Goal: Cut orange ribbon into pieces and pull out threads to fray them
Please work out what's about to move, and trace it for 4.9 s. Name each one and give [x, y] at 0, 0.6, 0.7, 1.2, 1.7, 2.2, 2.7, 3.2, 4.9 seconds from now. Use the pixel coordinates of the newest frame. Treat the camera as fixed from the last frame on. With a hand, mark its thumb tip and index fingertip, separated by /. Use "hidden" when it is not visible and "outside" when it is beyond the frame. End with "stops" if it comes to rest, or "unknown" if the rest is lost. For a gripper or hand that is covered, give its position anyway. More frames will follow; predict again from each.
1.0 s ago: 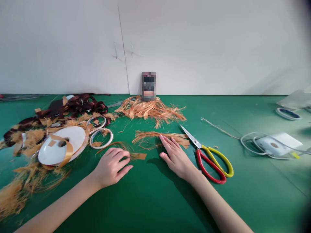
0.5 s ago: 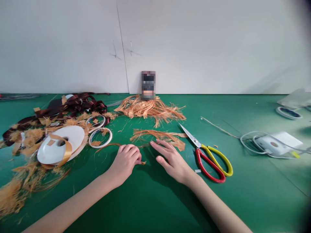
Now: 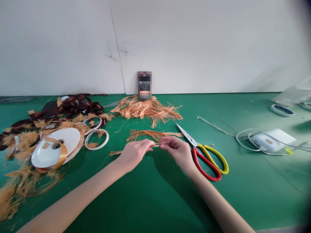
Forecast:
white spool of orange ribbon: [56, 148] [56, 148] [56, 148] [56, 148] [56, 148] [55, 146] [62, 150] [63, 149] [71, 141]
bundle of frayed orange ribbon: [155, 135] [156, 138] [155, 142] [155, 146] [154, 143] [148, 143] stops
left hand: [152, 148]/[153, 147] [151, 145]/[151, 130] [148, 143]/[148, 135] [152, 150]/[153, 141] [148, 143]/[149, 136] [70, 152]/[74, 145] [96, 172]/[109, 171] [86, 162]/[91, 158] [125, 183]/[128, 164]
right hand: [162, 145]/[162, 139] [160, 149]/[163, 134] [161, 148]/[160, 140] [166, 147]/[163, 145] [167, 143]/[162, 139] [172, 138]/[167, 138] [121, 182]/[120, 157] [120, 176]/[117, 183] unknown

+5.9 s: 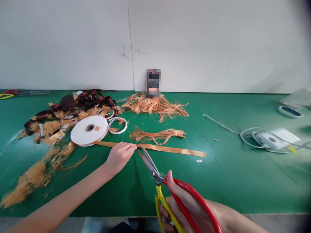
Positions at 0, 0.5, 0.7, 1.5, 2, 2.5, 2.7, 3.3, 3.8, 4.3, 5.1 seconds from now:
red and yellow scissors: [166, 192] [157, 187] [155, 183] [168, 135] [184, 112] [196, 121] [197, 128] stops
orange ribbon strip: hidden hidden [172, 152] [172, 152] [168, 132] [163, 105] [159, 105] [177, 120] [167, 103] [164, 101] [165, 99]
left hand: [133, 149]/[138, 149] [133, 153]/[139, 151] [133, 153]/[140, 151] [133, 139]/[136, 138] [147, 120]/[146, 123] [151, 94]/[151, 91] [154, 95]/[156, 92] [161, 96]/[158, 82] [162, 100]/[160, 76] [165, 94]/[153, 82] [164, 92]/[155, 74]
right hand: [162, 175]/[169, 216] [159, 168]/[153, 206] [156, 167]/[153, 203] [165, 143]/[175, 142] [180, 119]/[185, 117] [196, 123]/[198, 121] [191, 116]/[196, 117] [158, 101]/[159, 99] [161, 90]/[161, 101] [164, 86]/[162, 97] [164, 88]/[163, 88]

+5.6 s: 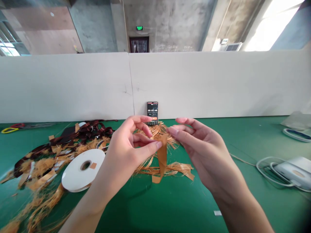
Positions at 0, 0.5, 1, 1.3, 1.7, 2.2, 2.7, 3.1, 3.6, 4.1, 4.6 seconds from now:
orange ribbon strip: [162, 157] [163, 158] [165, 162] [164, 160] [159, 161] [158, 184] [156, 184] [159, 179] [160, 165] [160, 165] [162, 164]
left hand: [161, 141]/[151, 122] [163, 144]/[153, 123] [165, 145]/[155, 124] [164, 143]/[154, 123] [173, 138]/[170, 137] [166, 156]/[167, 162] [165, 159]/[165, 165] [164, 154]/[167, 163] [167, 142]/[170, 150] [172, 143]/[173, 152] [171, 143]/[174, 151]
right hand: [172, 127]/[176, 122] [169, 132]/[175, 123] [166, 136]/[171, 124] [175, 125]/[182, 115] [172, 131]/[176, 121] [171, 134]/[174, 129] [162, 150]/[162, 144] [163, 140]/[165, 134] [180, 124]/[183, 118] [168, 132]/[171, 123] [172, 128]/[180, 120]

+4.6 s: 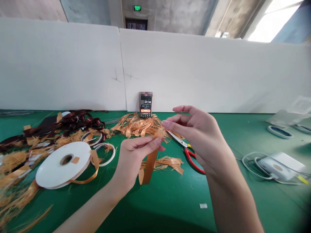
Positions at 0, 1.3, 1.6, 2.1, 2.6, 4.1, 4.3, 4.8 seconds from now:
orange ribbon strip: [150, 163] [154, 157] [146, 152] [147, 149] [149, 148] [149, 175] [147, 178] [144, 171]
left hand: [162, 139]/[164, 148] [145, 125]/[147, 130] [156, 135]/[153, 129] [154, 133]/[151, 129] [156, 134]/[151, 130] [160, 155]/[142, 155] [154, 154]/[138, 152] [143, 150]/[140, 149]
right hand: [164, 121]/[174, 112] [160, 135]/[167, 122] [158, 137]/[163, 123] [159, 127]/[163, 119] [164, 127]/[175, 119] [167, 142]/[185, 134] [188, 133]/[206, 130] [197, 158]/[199, 153]

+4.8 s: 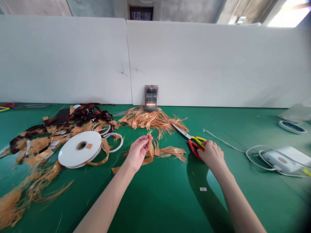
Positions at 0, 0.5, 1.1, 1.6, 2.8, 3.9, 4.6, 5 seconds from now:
red and yellow scissors: [194, 140] [201, 134] [179, 142] [173, 150] [172, 152] [171, 151] [205, 145] [198, 146]
orange ribbon strip: [150, 156] [146, 152] [145, 154] [142, 152] [142, 152] [142, 152] [144, 155] [145, 155]
left hand: [149, 139]/[147, 137] [142, 135]/[140, 131] [144, 135]/[141, 129] [142, 134]/[139, 130] [144, 135]/[142, 132] [144, 135]/[140, 131] [146, 136]/[144, 132] [148, 138]/[146, 133]
right hand: [200, 149]/[203, 144] [201, 142]/[205, 144] [176, 152]/[183, 145] [173, 159]/[176, 148] [169, 156]/[178, 154] [168, 157]/[175, 148] [197, 143]/[212, 145] [202, 144]/[208, 144]

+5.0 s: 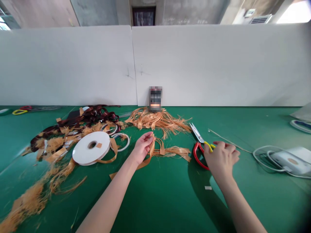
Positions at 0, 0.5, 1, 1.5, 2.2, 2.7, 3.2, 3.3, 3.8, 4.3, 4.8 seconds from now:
red and yellow scissors: [203, 146] [206, 147] [218, 149] stops
orange ribbon strip: [151, 155] [155, 156] [175, 158] [214, 145] [212, 150] [232, 161] [229, 165] [228, 166] [190, 153] [181, 142] [168, 143]
left hand: [153, 138]/[151, 133] [160, 141]/[157, 136] [182, 135]/[175, 129] [163, 157]/[166, 150] [159, 147]/[159, 149] [142, 143]/[154, 144] [176, 145]/[179, 146] [177, 141]/[180, 142] [182, 130]/[179, 131] [177, 129]/[174, 128] [178, 130]/[171, 121]
right hand: [206, 144]/[213, 144] [200, 141]/[201, 140] [176, 144]/[176, 147] [209, 135]/[207, 140] [210, 138]/[215, 145] [232, 147]/[233, 151] unknown

